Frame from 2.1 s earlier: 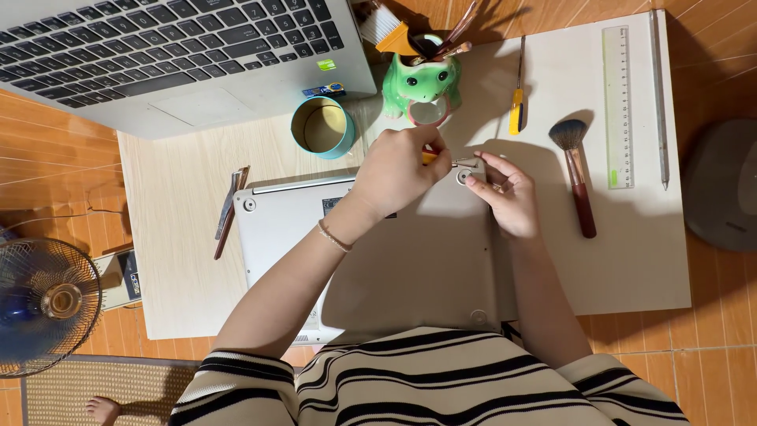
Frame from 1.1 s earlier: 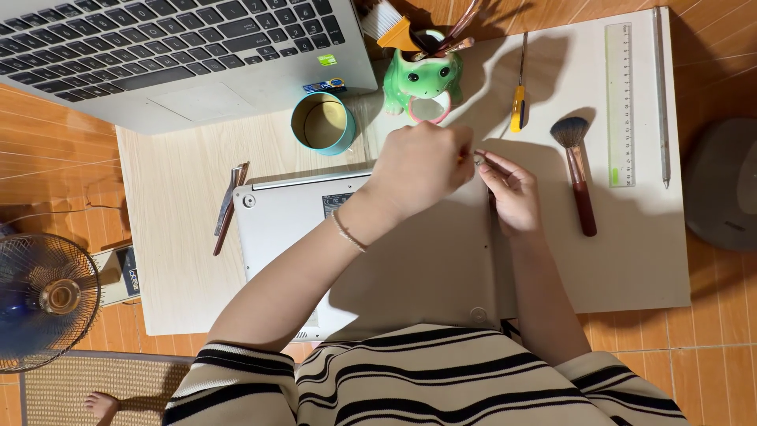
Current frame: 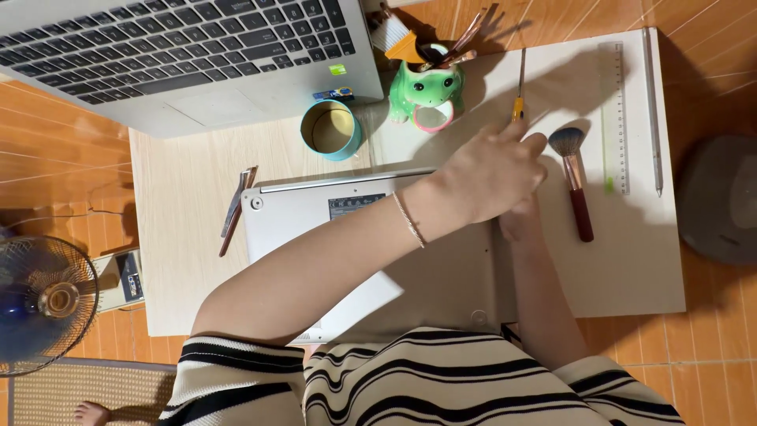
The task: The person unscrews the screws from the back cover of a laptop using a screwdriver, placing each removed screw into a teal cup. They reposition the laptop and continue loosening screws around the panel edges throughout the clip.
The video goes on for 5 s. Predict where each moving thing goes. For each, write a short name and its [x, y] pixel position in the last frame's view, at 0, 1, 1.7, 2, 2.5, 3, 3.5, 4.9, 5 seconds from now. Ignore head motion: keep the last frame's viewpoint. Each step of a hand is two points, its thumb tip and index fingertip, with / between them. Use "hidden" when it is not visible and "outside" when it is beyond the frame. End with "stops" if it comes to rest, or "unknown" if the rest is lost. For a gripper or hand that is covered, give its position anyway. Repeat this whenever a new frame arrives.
left hand: [517, 183]/[521, 174] [497, 165]/[495, 149] [525, 154]/[528, 146] [495, 198]/[500, 193] [491, 160]/[491, 155] [486, 188]/[481, 178] [495, 162]/[490, 169] [443, 179]/[444, 168] [458, 168]/[454, 161]
right hand: [495, 174]/[501, 147] [497, 167]/[490, 159] [494, 169]/[487, 168] [493, 170]/[486, 167] [488, 173]/[478, 165] [495, 173]/[489, 168] [494, 171]/[487, 176] [486, 181]/[484, 158] [486, 180]/[485, 159]

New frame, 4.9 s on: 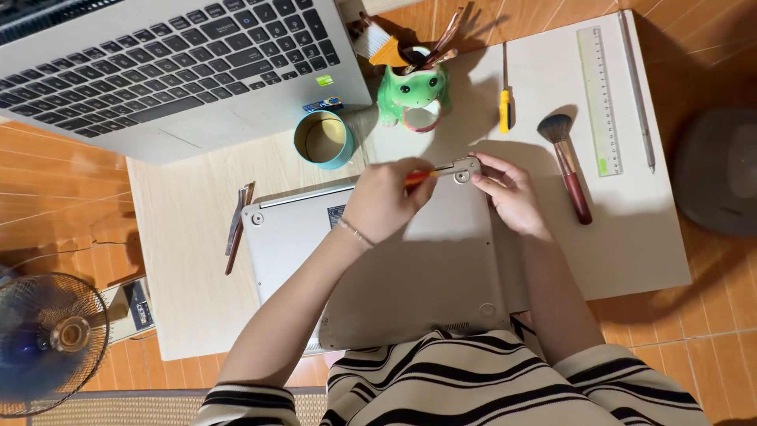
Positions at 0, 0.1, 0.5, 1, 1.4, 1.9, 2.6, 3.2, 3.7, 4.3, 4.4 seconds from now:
closed silver laptop: [374, 256] [374, 256] [374, 256] [374, 256] [374, 256] [374, 256] [374, 258] [368, 280] [378, 265] stops
yellow and red screwdriver: [428, 174] [435, 169] [447, 159] hidden hidden hidden [320, 235] [260, 322] [266, 317] [246, 322] [245, 323]
left hand: [432, 182]/[431, 171] [445, 169]/[440, 164] [456, 163]/[446, 161] [472, 172]/[474, 170] [516, 154]/[517, 143] [491, 165]/[494, 152] [310, 240]/[311, 213] [272, 313]/[273, 292] [281, 308]/[284, 290] [257, 306]/[265, 287] [256, 308]/[263, 287]
right hand: [476, 178]/[472, 156] [476, 178]/[473, 157] [476, 178]/[473, 157] [479, 180]/[474, 164] [481, 175]/[485, 158] [478, 169]/[477, 156] [471, 174]/[472, 149] [474, 269]/[496, 218] [468, 253]/[496, 209] [342, 236]/[355, 176] [313, 204]/[336, 140]

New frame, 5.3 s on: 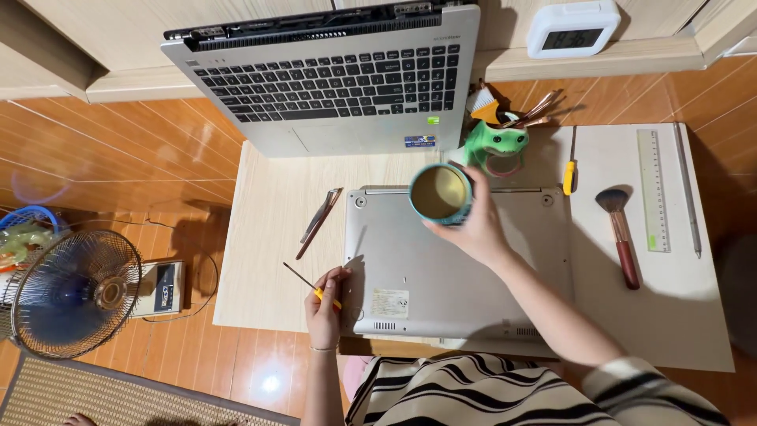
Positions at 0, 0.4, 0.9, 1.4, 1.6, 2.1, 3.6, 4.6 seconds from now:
closed silver laptop: [457, 263] [457, 263] [457, 263] [465, 255] [464, 256] [464, 257] [465, 244] [465, 244]
teal metal cup: [441, 194] [511, 257] [562, 325] [654, 317] [644, 313] [647, 309] [627, 299] [533, 329]
yellow and red screwdriver: [317, 291] [369, 280] [420, 259] [345, 267] [348, 268] [345, 268] [329, 252] [456, 384]
left hand: [330, 281]/[341, 269] [388, 279]/[386, 256] [422, 274]/[422, 255] [352, 276]/[343, 253] [355, 276]/[350, 253] [351, 276]/[349, 259] [339, 269]/[329, 247] [473, 423]/[445, 378]
right hand: [428, 223]/[463, 168] [511, 294]/[533, 221] [601, 316]/[537, 282] [688, 318]/[645, 286] [678, 309]/[631, 284] [684, 318]/[625, 275] [678, 293]/[598, 255] [601, 329]/[513, 264]

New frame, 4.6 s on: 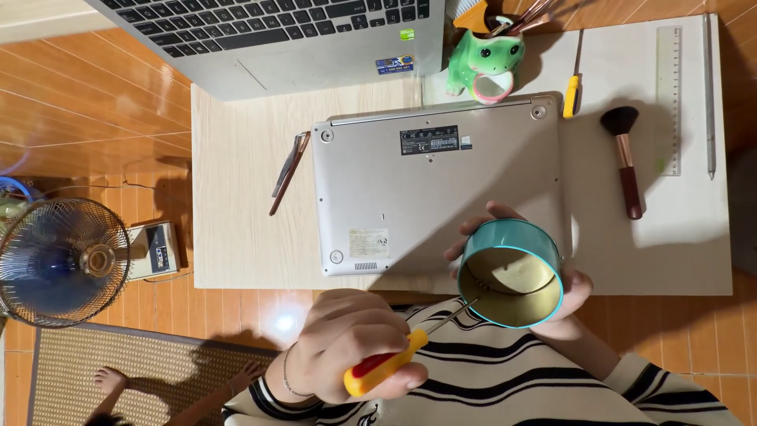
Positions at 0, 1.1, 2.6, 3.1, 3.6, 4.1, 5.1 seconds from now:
teal metal cup: [510, 273] [504, 274] [554, 137] [492, 133] [395, 145] [391, 141] [391, 141]
yellow and red screwdriver: [408, 346] [447, 325] [380, 246] [352, 239] [325, 243] [389, 225] [508, 166]
left hand: [426, 385]/[395, 341] [474, 347]/[440, 322] [353, 232]/[354, 231] [321, 228]/[325, 230] [292, 232]/[298, 238] [363, 207]/[367, 214] [502, 153]/[496, 164]
right hand: [578, 274]/[486, 207] [572, 269]/[484, 210] [599, 128]/[572, 120] [524, 124]/[511, 130] [409, 137]/[415, 143] [604, 159]/[576, 164] [588, 237]/[586, 226]

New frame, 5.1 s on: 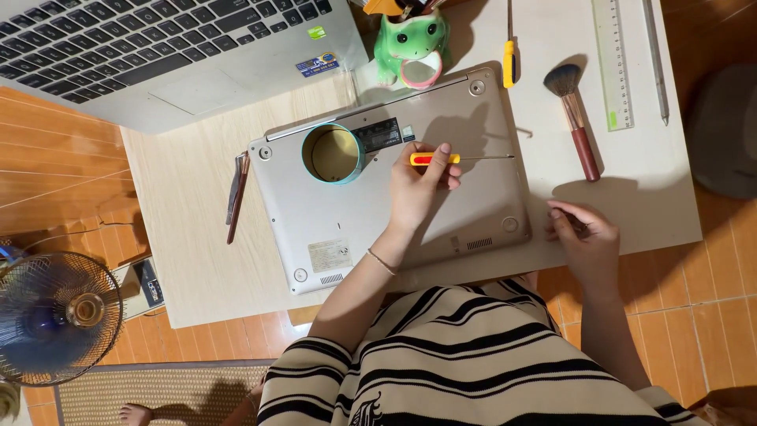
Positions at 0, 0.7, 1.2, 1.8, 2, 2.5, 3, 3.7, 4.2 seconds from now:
yellow and red screwdriver: [454, 159] [482, 210] [482, 211] [467, 209] [456, 207] [439, 210] [434, 210] [425, 208] [297, 257]
left hand: [445, 147]/[443, 157] [479, 193]/[469, 203] [479, 195]/[469, 204] [460, 193]/[455, 200] [445, 191]/[441, 200] [427, 194]/[425, 205] [421, 195]/[420, 205] [411, 193]/[412, 203] [273, 257]/[282, 262]
right hand: [555, 212]/[551, 201] [548, 236]/[542, 222] [537, 237]/[536, 226] [532, 231]/[536, 227] [534, 228]/[536, 223] [531, 239]/[535, 231] [536, 238]/[535, 232] [520, 237]/[524, 230] [354, 157]/[357, 153]

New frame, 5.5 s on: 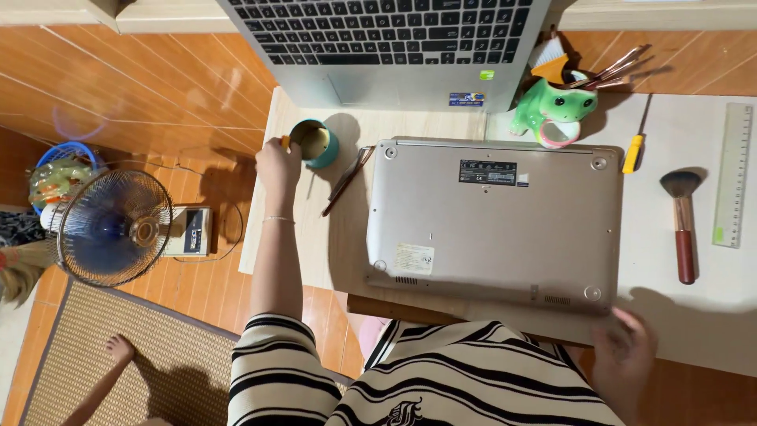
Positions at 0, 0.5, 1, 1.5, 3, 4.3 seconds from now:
closed silver laptop: [492, 222] [494, 220] [488, 236] [490, 241] [523, 139] [495, 237]
yellow and red screwdriver: [285, 142] [460, 151] [466, 162] [471, 155] [394, 243] [371, 286]
left hand: [296, 145]/[287, 146] [463, 154]/[467, 143] [469, 167]/[465, 162] [484, 162]/[470, 160] [415, 244]/[414, 230] [382, 285]/[378, 284]
right hand: [598, 331]/[618, 313] [525, 317]/[496, 310] [501, 308]/[476, 311] [498, 303]/[470, 321] [699, 119]/[682, 153] [462, 186]/[497, 179]

